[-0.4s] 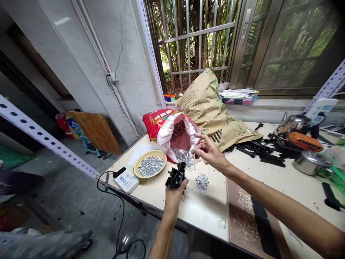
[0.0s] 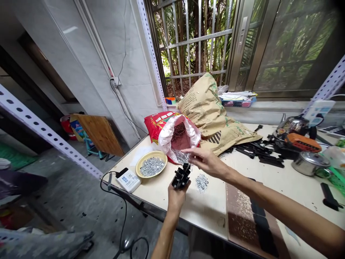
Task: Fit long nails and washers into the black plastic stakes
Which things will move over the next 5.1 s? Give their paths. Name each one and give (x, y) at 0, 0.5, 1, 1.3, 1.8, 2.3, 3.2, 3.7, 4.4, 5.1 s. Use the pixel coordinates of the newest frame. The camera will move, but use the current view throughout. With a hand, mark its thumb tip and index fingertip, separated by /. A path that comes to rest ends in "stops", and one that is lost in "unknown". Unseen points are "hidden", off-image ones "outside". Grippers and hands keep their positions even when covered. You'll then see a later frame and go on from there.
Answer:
bunch of black plastic stakes: (181, 177) (184, 182) (168, 176) (168, 177) (166, 178) (165, 177) (171, 173) (169, 173) (182, 173) (186, 168)
left hand: (190, 181)/(187, 176) (189, 184)/(185, 175) (179, 176)/(175, 174) (179, 178)/(175, 176) (178, 178)/(173, 175) (177, 178)/(171, 173) (182, 175)/(177, 170) (180, 175)/(174, 170) (187, 179)/(184, 174) (199, 171)/(195, 171)
right hand: (189, 161)/(183, 156) (182, 168)/(174, 166) (186, 156)/(190, 158) (188, 164)/(186, 165) (187, 161)/(185, 161) unknown

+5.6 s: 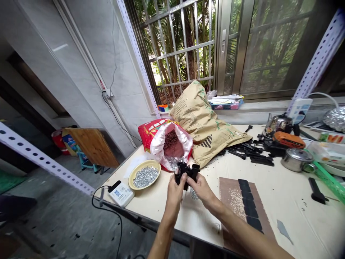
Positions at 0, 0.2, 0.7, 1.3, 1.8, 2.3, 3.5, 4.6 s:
bunch of black plastic stakes: (187, 173) (187, 174) (186, 175) (174, 180) (172, 186) (185, 187) (172, 177) (178, 186)
right hand: (185, 176)/(182, 172) (188, 174)/(186, 170) (188, 176)/(188, 177) (199, 182)/(197, 179) (204, 184)/(203, 178) (188, 179)/(187, 186) (194, 183)/(186, 183) (260, 221)/(248, 207)

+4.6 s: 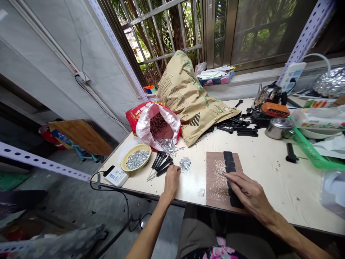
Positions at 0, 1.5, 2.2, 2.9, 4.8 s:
black plastic stake with long nail: (240, 183) (213, 180) (214, 180) (218, 180) hidden
left hand: (178, 171)/(182, 170) (191, 173)/(191, 170) (194, 173)/(193, 171) (196, 173)/(195, 171) (215, 184)/(217, 170)
right hand: (233, 184)/(224, 175) (199, 177)/(197, 176) (201, 175)/(199, 176) (202, 174)/(202, 176) unknown

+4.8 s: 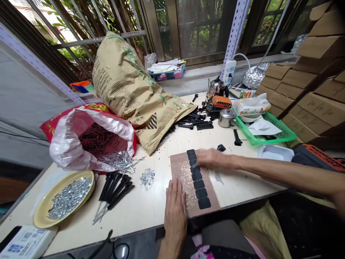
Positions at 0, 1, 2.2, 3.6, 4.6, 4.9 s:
black plastic stake with long nail: hidden hidden (142, 196) (165, 193) (184, 195) (185, 195)
left hand: (182, 196)/(181, 181) (184, 200)/(182, 186) (106, 214)/(112, 206) (131, 208)/(136, 202) (152, 203)/(155, 199) (156, 203)/(159, 200)

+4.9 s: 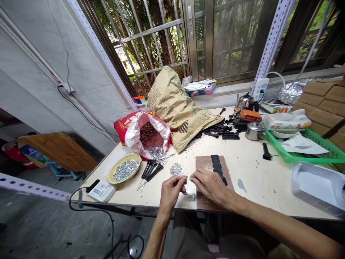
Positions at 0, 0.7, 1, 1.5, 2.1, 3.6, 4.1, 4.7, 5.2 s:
black plastic stake with long nail: (209, 180) (212, 179) (215, 180) (232, 168) (237, 157) hidden hidden hidden hidden
black plastic stake with long nail: hidden hidden hidden hidden hidden (152, 176) (173, 171) (222, 179) (207, 178)
left hand: (186, 178)/(188, 179) (188, 175)/(189, 181) (191, 174)/(191, 180) (197, 174)/(196, 167) (209, 184)/(208, 172) (141, 190)/(141, 189) (152, 188)/(154, 192) (172, 178)/(174, 178) (174, 174)/(175, 178)
right hand: (193, 179)/(192, 180) (197, 181)/(194, 176) (201, 178)/(200, 179) (215, 166)/(213, 165) (225, 166)/(225, 171) unknown

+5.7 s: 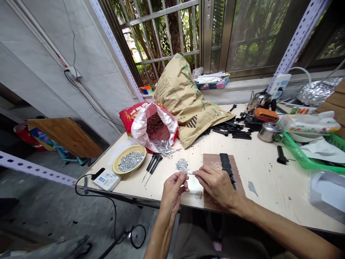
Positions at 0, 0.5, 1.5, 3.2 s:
black plastic stake with long nail: (213, 178) (219, 178) (223, 180) (242, 176)
left hand: (186, 173)/(187, 174) (195, 174)/(195, 174) (206, 173)/(206, 175) (217, 181)/(217, 171)
right hand: (198, 176)/(194, 175) (206, 177)/(203, 178) (215, 177)/(210, 177) (234, 169)/(234, 174)

